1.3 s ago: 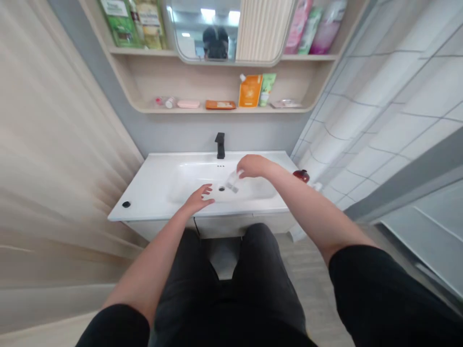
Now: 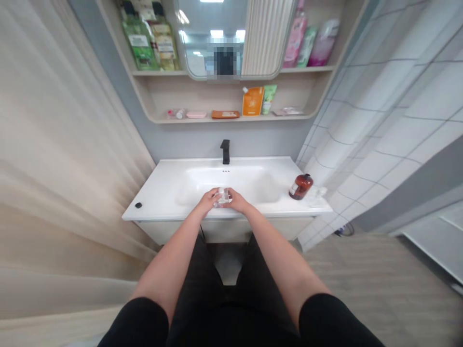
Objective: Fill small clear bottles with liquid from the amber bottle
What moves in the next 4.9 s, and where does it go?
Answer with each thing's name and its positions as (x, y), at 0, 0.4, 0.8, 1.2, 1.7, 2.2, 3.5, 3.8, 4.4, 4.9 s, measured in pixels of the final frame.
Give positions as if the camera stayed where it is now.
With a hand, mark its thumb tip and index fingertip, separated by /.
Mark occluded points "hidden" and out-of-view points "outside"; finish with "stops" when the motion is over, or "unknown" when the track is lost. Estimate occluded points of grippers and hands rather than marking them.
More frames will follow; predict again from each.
white pump cap with tube: (222, 192) (222, 192) (222, 192) (221, 192) (221, 192) (221, 192) (218, 184) (217, 184) (210, 182) (152, 203)
left hand: (224, 195)/(224, 192) (225, 198)/(220, 192) (225, 199)/(221, 191) (225, 199)/(220, 191) (226, 199)/(221, 190) (225, 198)/(221, 191) (221, 187)/(221, 180) (220, 186)/(220, 179) (215, 184)/(212, 179) (160, 199)/(156, 199)

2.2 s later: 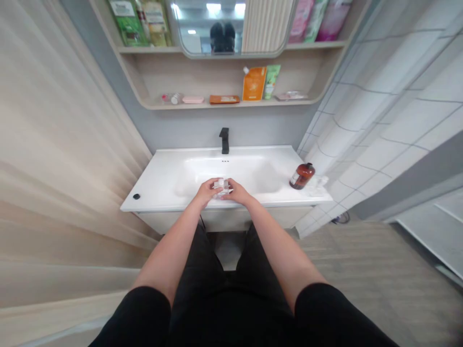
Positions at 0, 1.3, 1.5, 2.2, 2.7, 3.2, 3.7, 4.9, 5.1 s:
white pump cap with tube: (221, 182) (216, 174) (216, 174) (208, 172) (150, 194) (154, 193) stops
left hand: (225, 189)/(221, 181) (221, 177)/(221, 170) (220, 176)/(220, 169) (214, 174)/(211, 170) (159, 190)/(154, 190) (159, 193)/(153, 191) (220, 198)/(217, 182) (221, 191)/(213, 182) (221, 190)/(213, 181)
right hand: (220, 199)/(223, 185) (220, 200)/(223, 186) (220, 200)/(223, 186) (220, 200)/(223, 186) (221, 200)/(223, 186) (221, 200)/(223, 186) (221, 200)/(223, 185) (297, 177)/(310, 168) (296, 177)/(306, 169)

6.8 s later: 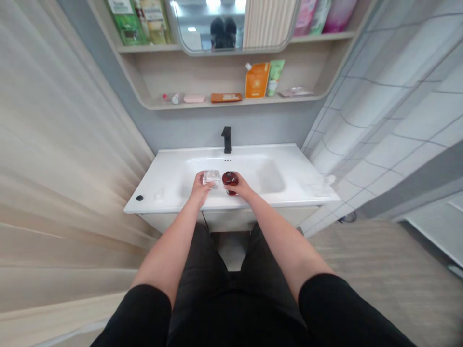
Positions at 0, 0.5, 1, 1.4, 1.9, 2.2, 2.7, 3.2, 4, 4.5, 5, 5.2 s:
left hand: (215, 183)/(205, 173) (218, 183)/(210, 169) (219, 181)/(211, 166) (219, 180)/(212, 165) stops

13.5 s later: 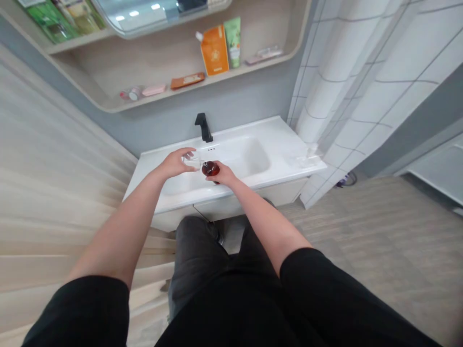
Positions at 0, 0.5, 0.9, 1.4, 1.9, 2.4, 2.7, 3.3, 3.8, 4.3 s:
small clear square bottle: (192, 161) (192, 160) (193, 160) (196, 158) (198, 157) (202, 154) (204, 153) (206, 153) (206, 154) (195, 158)
left hand: (198, 170)/(196, 152) (199, 170)/(197, 151) (199, 169)/(198, 151) (199, 168)/(200, 150) (198, 167)/(203, 149) (199, 164)/(207, 147) (199, 162)/(209, 148) (202, 163)/(211, 150) (201, 164)/(211, 150) (200, 168)/(198, 149)

